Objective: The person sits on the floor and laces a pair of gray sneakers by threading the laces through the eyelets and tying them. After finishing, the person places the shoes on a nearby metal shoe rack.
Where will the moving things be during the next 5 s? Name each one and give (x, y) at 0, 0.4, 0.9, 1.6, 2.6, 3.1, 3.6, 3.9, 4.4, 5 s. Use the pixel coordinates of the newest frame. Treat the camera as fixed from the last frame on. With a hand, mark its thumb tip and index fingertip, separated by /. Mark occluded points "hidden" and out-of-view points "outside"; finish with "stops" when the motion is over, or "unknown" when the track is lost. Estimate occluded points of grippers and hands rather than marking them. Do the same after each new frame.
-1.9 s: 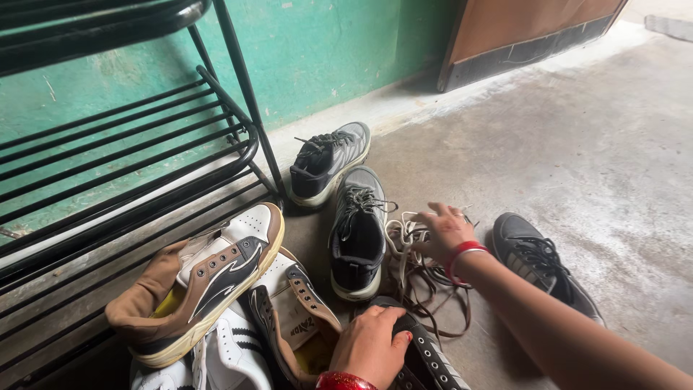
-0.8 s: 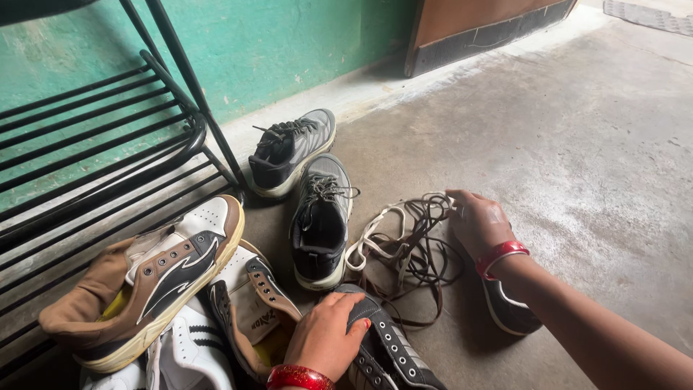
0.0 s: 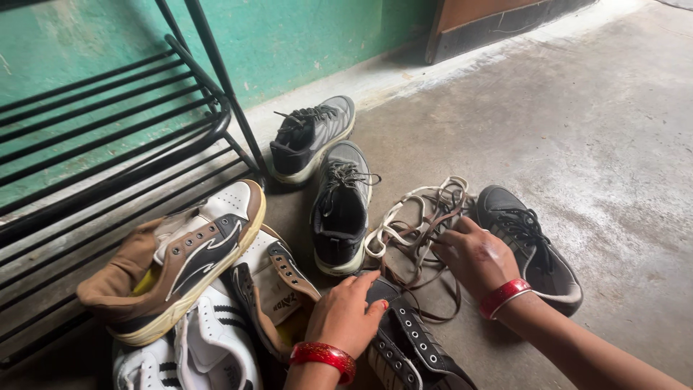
dark gray sneaker with white stripes: (406, 341) (403, 357) (403, 357) (403, 357) (403, 357) (403, 357) (403, 357) (403, 357) (415, 366) (419, 384)
black shoelace: (433, 244) (393, 255) (388, 214) (363, 293) (425, 308) outside outside outside outside outside
left hand: (381, 304)/(375, 272) (393, 271)/(379, 229) (291, 220)/(308, 239) (297, 237)/(301, 228) (370, 279)/(376, 280) (307, 351)/(326, 352) (479, 365)/(449, 333) outside outside/(399, 349) outside
right hand: (435, 249)/(439, 243) (381, 249)/(371, 242) (467, 197)/(464, 209) (424, 304)/(423, 305) (470, 304)/(455, 301) (574, 340)/(556, 321) (570, 370)/(539, 343) (569, 348)/(560, 332) outside/(464, 355) (464, 384)/(468, 384)

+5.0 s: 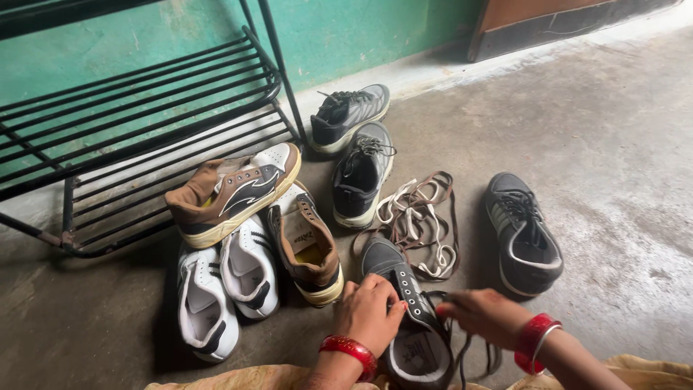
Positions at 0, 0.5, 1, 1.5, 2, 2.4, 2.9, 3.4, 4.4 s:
dark gray sneaker with white stripes: (407, 309) (413, 305) (412, 302) (412, 304) (412, 303) (412, 299) (415, 298) (419, 300) (423, 300)
black shoelace: (463, 341) (460, 309) (453, 303) (452, 317) (453, 317) (448, 309) (453, 309) (455, 320) (432, 274)
left hand: (404, 305)/(393, 309) (400, 289)/(398, 279) (397, 279)/(399, 268) (398, 276)/(399, 268) (398, 283)/(379, 264) (400, 280)/(402, 268) (405, 278)/(393, 257) (404, 280)/(385, 267) (408, 275)/(398, 268)
right hand: (442, 313)/(448, 318) (429, 262)/(429, 259) (422, 263)/(422, 258) (421, 268)/(422, 260) (419, 269)/(422, 261) (419, 267)/(417, 258) (425, 262)/(423, 254) (416, 270)/(413, 257) (410, 278)/(415, 266)

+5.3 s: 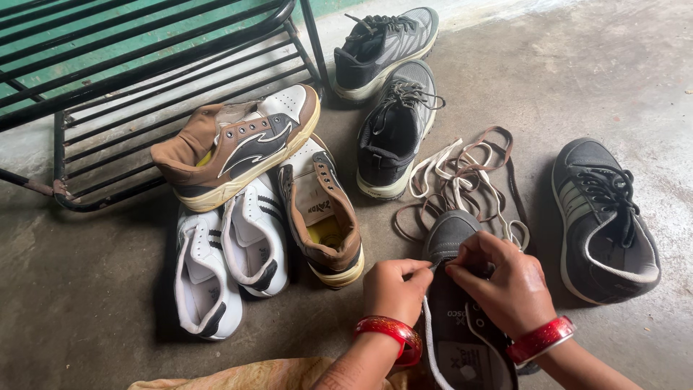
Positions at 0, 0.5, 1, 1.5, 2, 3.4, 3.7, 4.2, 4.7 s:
black shoelace: (439, 265) (439, 266) (440, 268) (445, 266) (437, 273) (536, 335) (540, 338) (392, 222) (467, 248)
left hand: (428, 271)/(428, 265) (430, 271)/(429, 265) (433, 274)/(429, 265) (433, 269)/(435, 259) (424, 271)/(427, 266) (438, 271)/(422, 279) (429, 242)/(433, 258) (301, 158)/(317, 170) (470, 256)/(464, 231)
right hand: (452, 270)/(464, 259) (449, 278)/(461, 267) (450, 277)/(463, 264) (454, 278)/(457, 263) (452, 290)/(445, 263) (472, 266)/(464, 253) (482, 264)/(474, 256) (470, 268)/(474, 253) (485, 253)/(477, 235)

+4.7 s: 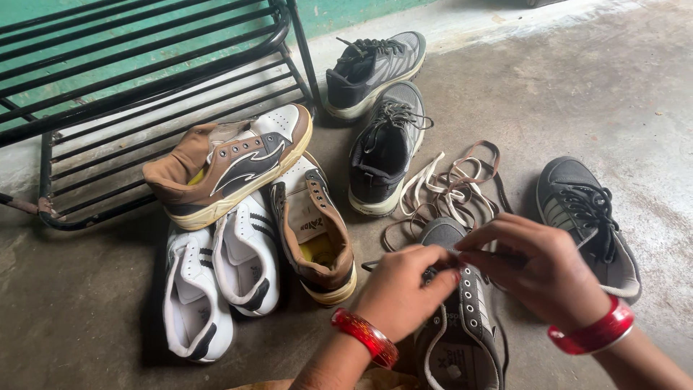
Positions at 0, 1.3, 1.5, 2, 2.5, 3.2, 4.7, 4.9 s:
dark gray sneaker with white stripes: (457, 314) (457, 314) (457, 314) (457, 314) (457, 314) (445, 307) (430, 312) (429, 313)
black shoelace: (455, 260) (437, 223) (432, 231) (409, 222) (375, 236) (369, 236) (364, 236) (360, 235)
left hand: (458, 267)/(452, 244) (376, 225)/(370, 229) (366, 227)/(362, 224) (409, 238)/(422, 229) (467, 272)/(450, 229) (428, 273)/(428, 271) (419, 271)/(417, 271) (420, 273)/(417, 272)
right hand: (472, 265)/(463, 248) (508, 238)/(499, 220) (498, 236)/(496, 224) (481, 248)/(476, 231) (474, 262)/(467, 221) (453, 278)/(456, 266) (455, 278)/(442, 271) (457, 278)/(443, 270)

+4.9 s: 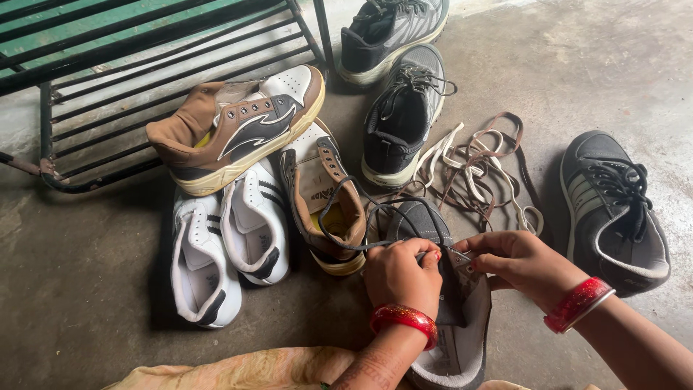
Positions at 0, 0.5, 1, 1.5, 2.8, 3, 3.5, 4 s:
dark gray sneaker with white stripes: (446, 295) (448, 297) (451, 299) (453, 298) (448, 306) (455, 304) (463, 284) (464, 284)
black shoelace: (374, 211) (375, 213) (375, 214) (376, 214) (383, 219) (386, 219) (424, 216) (417, 201)
left hand: (436, 253)/(433, 252) (436, 254)/(434, 260) (439, 256)/(439, 259) (439, 256)/(439, 259) (434, 254)/(431, 241) (439, 263)/(436, 248) (397, 233)/(389, 221) (441, 260)/(422, 223)
right hand: (473, 259)/(458, 251) (471, 260)/(456, 254) (478, 264)/(461, 254) (484, 261)/(465, 255) (456, 261)/(454, 249) (463, 252)/(466, 250) (656, 201)/(646, 204) (483, 255)/(482, 226)

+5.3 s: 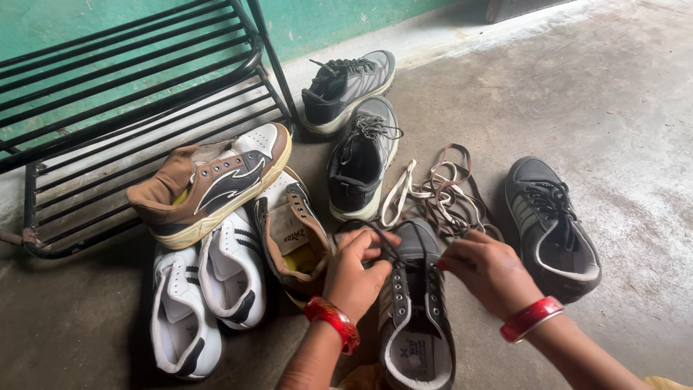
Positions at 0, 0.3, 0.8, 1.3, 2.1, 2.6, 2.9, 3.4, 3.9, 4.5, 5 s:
dark gray sneaker with white stripes: (417, 305) (417, 305) (417, 305) (428, 300) (443, 298) (432, 300) (432, 301) (432, 296) (444, 310) stops
black shoelace: (384, 241) (391, 257) (402, 254) (381, 240) (381, 233) (438, 255) (475, 255) (369, 245) (388, 279) (423, 259) (510, 255)
left hand: (388, 263)/(396, 242) (378, 230)/(385, 232) (394, 242)/(391, 237) (412, 260)/(405, 262) (421, 271)/(401, 260) (387, 259)/(396, 265) (388, 262)/(396, 270) (394, 263)/(388, 271) (388, 269)/(395, 279) (390, 215)/(409, 223) (478, 145)/(489, 146)
right hand: (446, 268)/(449, 263) (503, 213)/(500, 221) (488, 247)/(508, 215) (433, 293)/(470, 278) (462, 252)/(460, 255) (465, 236)/(453, 243) (536, 196)/(525, 195) (447, 263)/(443, 242) (461, 300)/(470, 295) (458, 237)/(450, 217) (538, 148)/(514, 128)

